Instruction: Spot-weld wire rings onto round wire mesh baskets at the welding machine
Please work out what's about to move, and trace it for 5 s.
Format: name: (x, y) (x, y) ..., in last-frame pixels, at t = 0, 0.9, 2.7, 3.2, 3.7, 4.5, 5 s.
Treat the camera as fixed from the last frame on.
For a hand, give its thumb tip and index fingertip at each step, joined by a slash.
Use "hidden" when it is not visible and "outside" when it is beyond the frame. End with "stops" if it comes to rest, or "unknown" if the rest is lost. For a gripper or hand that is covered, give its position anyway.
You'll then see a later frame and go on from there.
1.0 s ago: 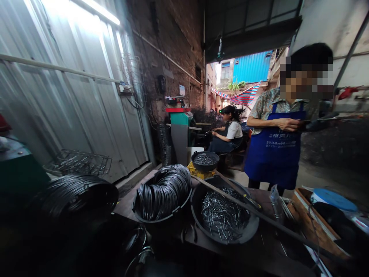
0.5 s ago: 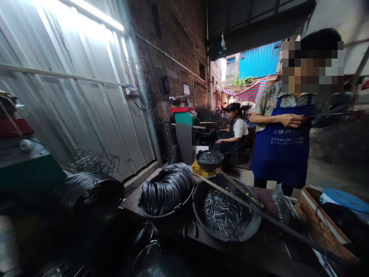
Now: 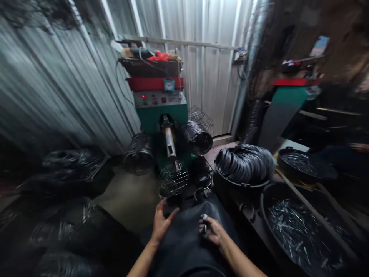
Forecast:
wire mesh basket grid: (174, 179) (173, 178) (173, 178) (173, 177) (173, 178) (168, 190) (167, 210)
left hand: (176, 209)/(166, 198) (168, 180)/(156, 172) (165, 166)/(164, 165) (168, 160)/(167, 163) (160, 178)/(162, 179) outside outside

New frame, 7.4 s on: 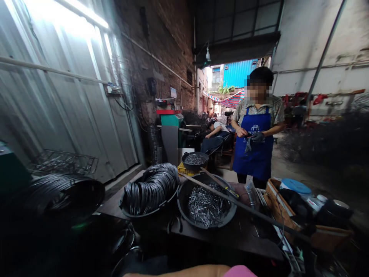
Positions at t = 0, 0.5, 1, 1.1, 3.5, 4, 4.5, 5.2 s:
wire ring: hidden hidden hidden hidden (134, 195) (134, 197) (138, 187) outside

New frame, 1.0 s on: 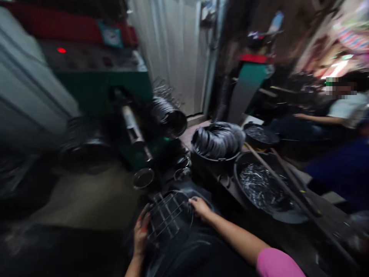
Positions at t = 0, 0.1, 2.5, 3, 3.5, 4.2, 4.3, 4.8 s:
wire mesh basket grid: (169, 219) (167, 219) hidden hidden (171, 209) (170, 215) stops
wire ring: hidden hidden (202, 142) (201, 143) (210, 138) (171, 217) stops
right hand: (188, 202)/(187, 204) (188, 201)/(187, 204) (201, 130)/(202, 131) (200, 132)/(202, 134) (215, 125)/(216, 125) (186, 194)/(183, 194) stops

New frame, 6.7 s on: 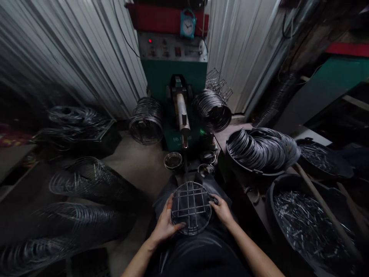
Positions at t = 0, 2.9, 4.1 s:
wire mesh basket grid: (191, 207) (192, 197) (191, 204)
wire ring: hidden (152, 142) (191, 205)
left hand: (183, 221)/(173, 193) (152, 145)/(152, 139) (175, 198)/(175, 190)
right hand: (210, 202)/(207, 195) (218, 185)/(214, 185) (208, 196)/(206, 188)

